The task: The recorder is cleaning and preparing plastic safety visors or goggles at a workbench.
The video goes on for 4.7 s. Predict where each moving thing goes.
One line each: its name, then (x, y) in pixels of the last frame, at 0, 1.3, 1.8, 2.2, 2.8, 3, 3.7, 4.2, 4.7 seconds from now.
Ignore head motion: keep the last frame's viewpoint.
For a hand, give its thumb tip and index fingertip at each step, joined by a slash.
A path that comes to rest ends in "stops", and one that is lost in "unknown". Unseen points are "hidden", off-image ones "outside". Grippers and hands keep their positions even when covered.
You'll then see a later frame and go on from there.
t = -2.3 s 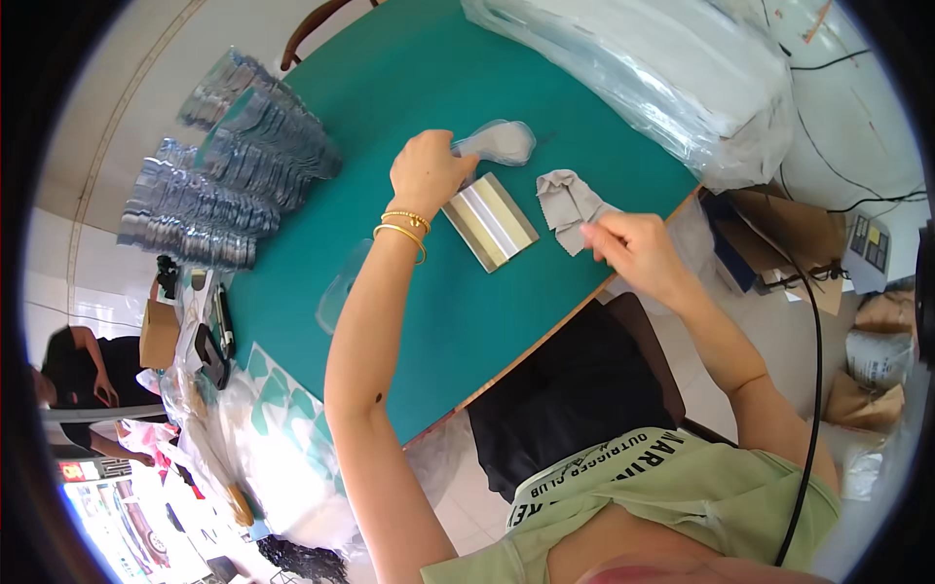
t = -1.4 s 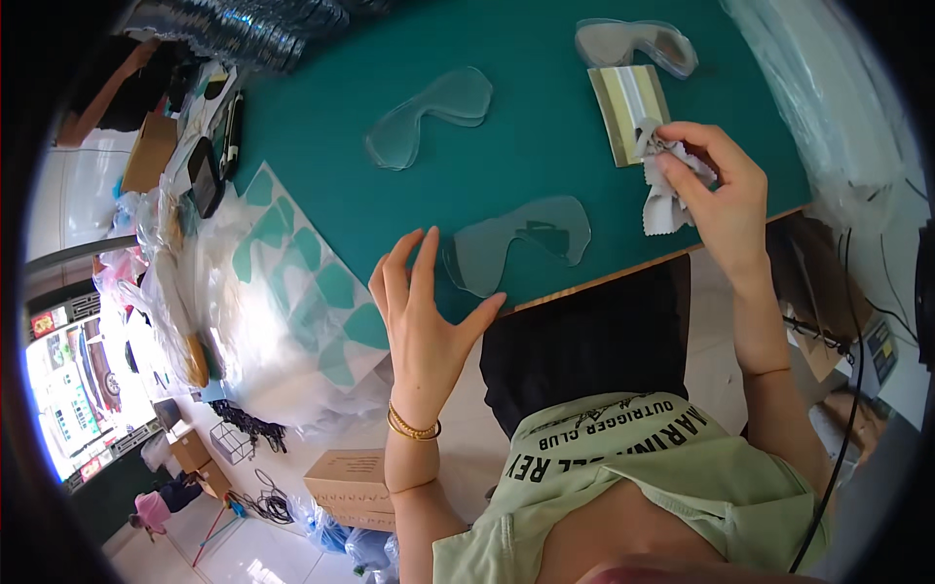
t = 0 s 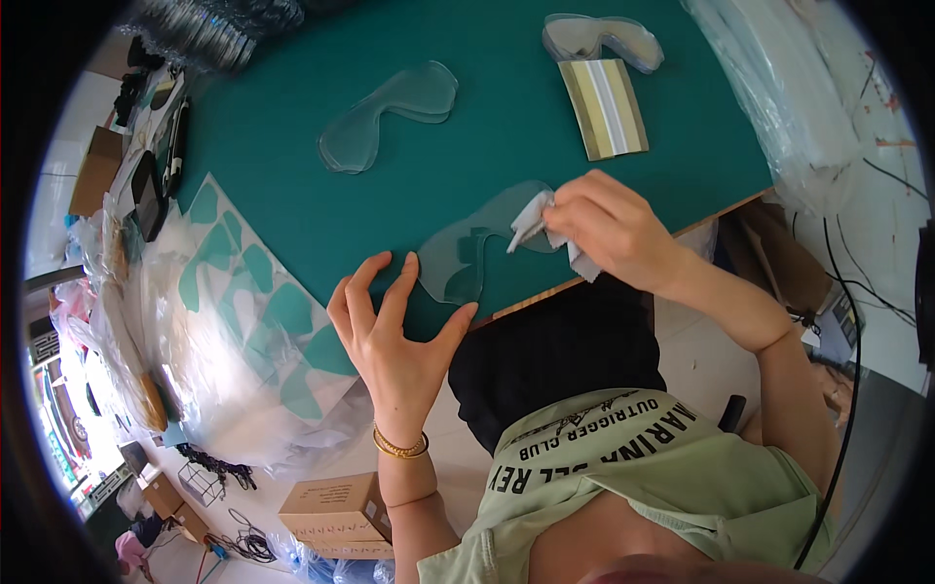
light grey cleaning cloths: (552, 231) (679, 145) stops
goggle-shaped protective film: hidden (315, 423) (304, 323) (331, 375) (371, 138) (448, 171) (553, 295) (487, 231) (486, 233)
clear plastic backing sheet: (256, 299) (301, 440) (298, 333) (345, 414) (206, 331) hidden hidden hidden hidden
left hand: (459, 311)/(416, 266) (239, 447)/(257, 403) (269, 341)/(280, 348) (292, 375)/(296, 370) (156, 319)/(128, 317) (219, 301)/(210, 267) (489, 353)/(479, 343) (425, 276)/(408, 258) (424, 275)/(391, 251)
right hand: (554, 225)/(556, 217) (355, 441)/(327, 461) (307, 378)/(267, 369) (300, 385)/(285, 369) (421, 102)/(421, 102) (492, 144)/(484, 135) (607, 242)/(614, 252) (558, 205)/(568, 219) (556, 208)/(570, 223)

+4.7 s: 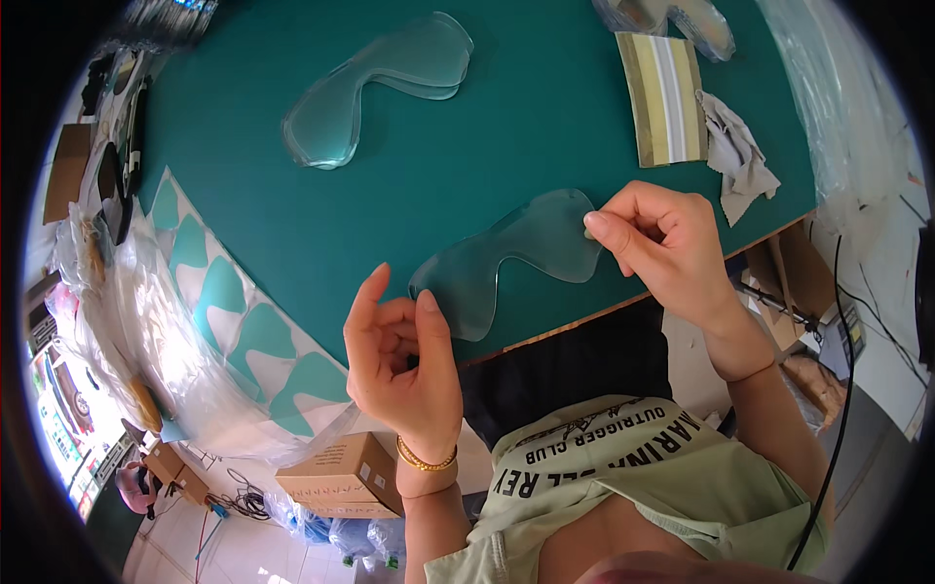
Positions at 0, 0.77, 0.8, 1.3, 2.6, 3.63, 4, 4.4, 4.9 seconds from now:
yellow and white striped squeegee card: (663, 99) (663, 99) (663, 99) (686, 108) (489, 227) (597, 107) (602, 124) stops
clear goggle lens: (503, 245) (503, 245) (503, 245) (503, 245) (503, 245) (517, 233) (412, 170) (364, 67) (364, 67)
clear goggle lens: hidden hidden hidden hidden hidden (688, 6) (658, 3) (663, 15) (483, 249)
left hand: (425, 297)/(382, 269) (430, 295)/(383, 262) (431, 295)/(384, 261) (425, 285)/(383, 253) (428, 312)/(381, 270) (460, 271)/(431, 219) (409, 208)/(381, 178) (330, 93)/(309, 51) (466, 323)/(421, 263)
right hand: (595, 223)/(608, 242) (590, 224)/(614, 240) (588, 225)/(615, 239) (676, 105)/(724, 67) (513, 246)/(535, 182) (624, 90)/(625, 73) (671, 2)/outside (693, 34)/(683, 2) (731, 137)/(739, 119)

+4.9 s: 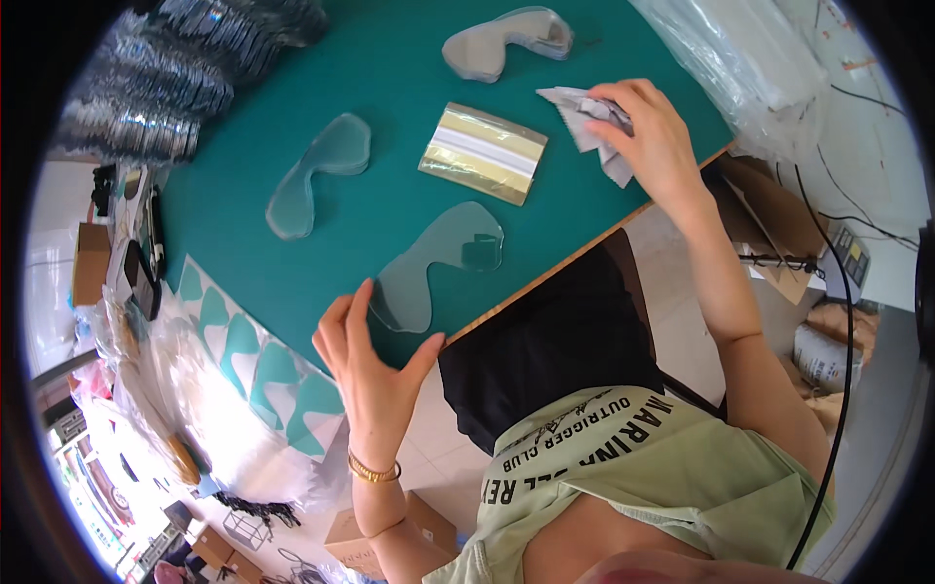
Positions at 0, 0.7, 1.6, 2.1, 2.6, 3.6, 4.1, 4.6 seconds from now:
light grey cleaning cloths: (596, 124) (402, 269) (479, 239) (589, 158) stops
goggle-shaped protective film: hidden hidden hidden (316, 389) (316, 397) (378, 449) (519, 358) (480, 330)
backing sheet with goggle-shaped films: (256, 362) (256, 362) (256, 362) (265, 371) (258, 383) (269, 371) (271, 343) (265, 337)
left hand: (421, 334)/(372, 291) (424, 341)/(368, 299) (414, 337)/(358, 299) (324, 455)/(315, 452) (325, 444)/(322, 437) (359, 471)/(368, 459) (441, 400)/(430, 392) (411, 373)/(407, 364)
right hand: (601, 114)/(605, 96) (420, 270)/(415, 263) (488, 237)/(493, 230) (425, 262)/(408, 254) (336, 441)/(334, 427) (436, 454)/(420, 440) (569, 336)/(550, 276) (522, 272)/(530, 257)

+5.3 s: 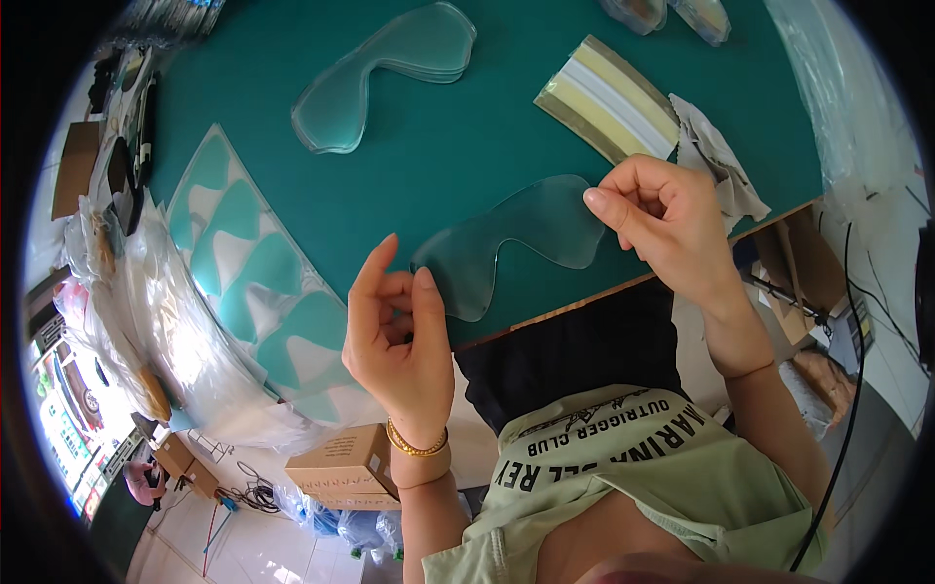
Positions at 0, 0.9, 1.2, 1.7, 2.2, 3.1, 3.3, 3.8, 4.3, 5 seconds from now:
yellow and white striped squeegee card: (608, 104) (608, 104) (608, 104) (614, 125) (658, 150) (548, 136) (457, 216) (427, 250) (432, 188) (590, 100)
left hand: (423, 273)/(395, 241) (421, 273)/(388, 238) (423, 270)/(392, 234) (418, 262)/(387, 228) (421, 262)/(387, 226) (425, 286)/(378, 241) (422, 288)/(377, 243) (409, 295)/(373, 250) (409, 309)/(379, 272) (444, 276)/(415, 226)

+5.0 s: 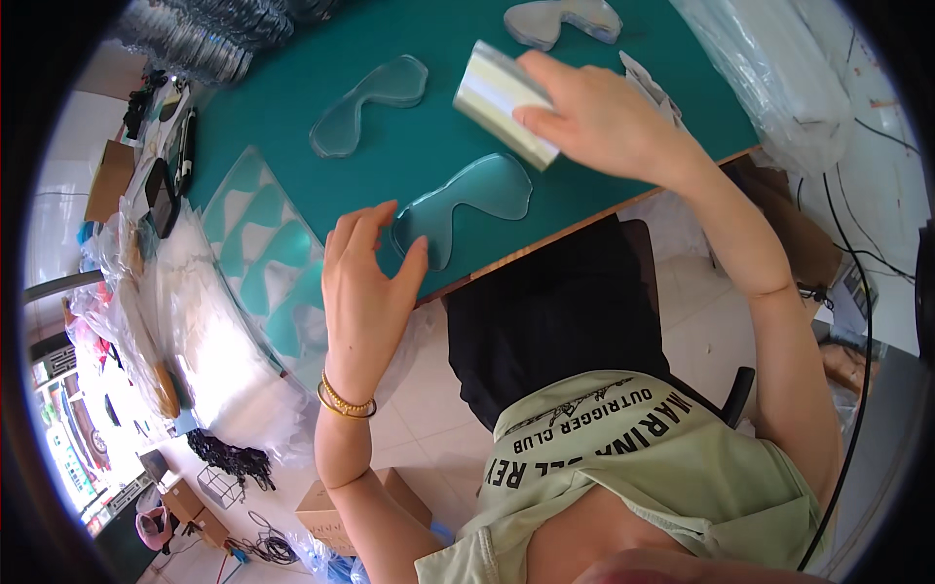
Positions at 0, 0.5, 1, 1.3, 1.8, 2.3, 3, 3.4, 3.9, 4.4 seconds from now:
light grey cleaning cloths: (650, 88) (650, 88) (650, 88) (650, 88) (653, 143) (668, 188) (637, 216) (650, 225) (446, 189) (414, 253)
clear goggle lens: (460, 197) (374, 123) (366, 97) stops
clear goggle lens: (561, 18) (544, 22) (532, 12) (458, 215) (460, 206) stops
left hand: (415, 245)/(393, 210) (376, 155)/(356, 139) (329, 143)/(313, 112) (385, 242)/(374, 208) (571, 247)/(538, 181) (573, 201)/(616, 191) (510, 198)/(607, 184) (587, 262)/(603, 240) (446, 280)/(395, 220) (449, 284)/(405, 236)
right hand: (523, 113)/(534, 86) (554, 32)/(545, 15) (568, 22)/(560, 6) (506, 175)/(495, 157) (663, 131)/(663, 129) (740, 146)/(717, 142) (675, 181)/(671, 151) (690, 167)/(665, 182) (483, 204)/(467, 185) (460, 265)/(455, 252)

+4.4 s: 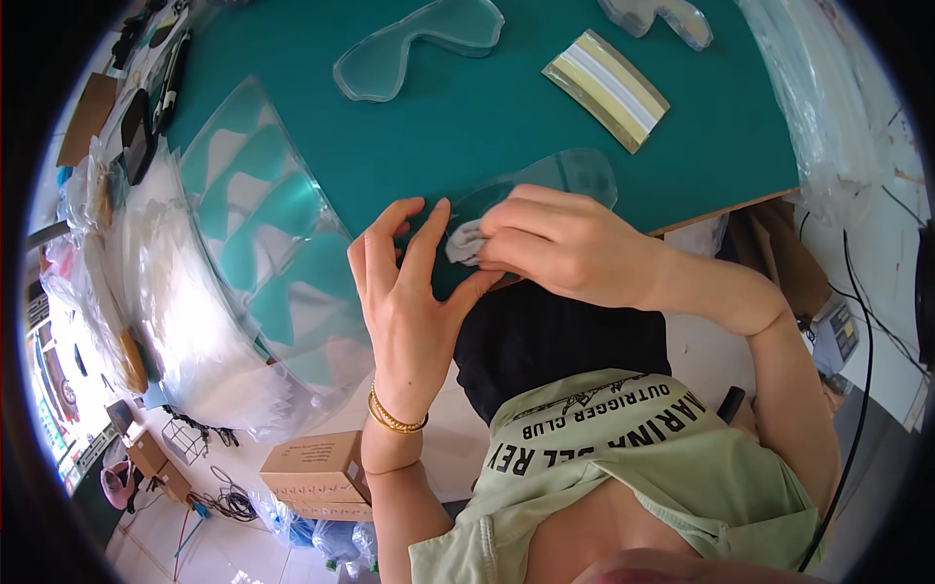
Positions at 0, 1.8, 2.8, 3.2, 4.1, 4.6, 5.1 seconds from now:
light grey cleaning cloths: (467, 242) (704, 144) stops
goggle-shaped protective film: hidden (315, 336) (400, 99) (459, 277) (536, 197) stops
backing sheet with goggle-shaped films: (270, 226) (291, 242) (273, 233) stops
left hand: (486, 275)/(444, 211) (281, 405)/(262, 381) (285, 351)/(224, 352) (414, 342)/(424, 315) (464, 261)/(446, 247) (453, 253)/(413, 222) (454, 254)/(409, 222)
right hand: (505, 257)/(508, 243) (351, 312)/(326, 293) outside (558, 326)/(581, 264) (623, 183)/(627, 198) (613, 186)/(620, 206) (612, 190)/(621, 209)

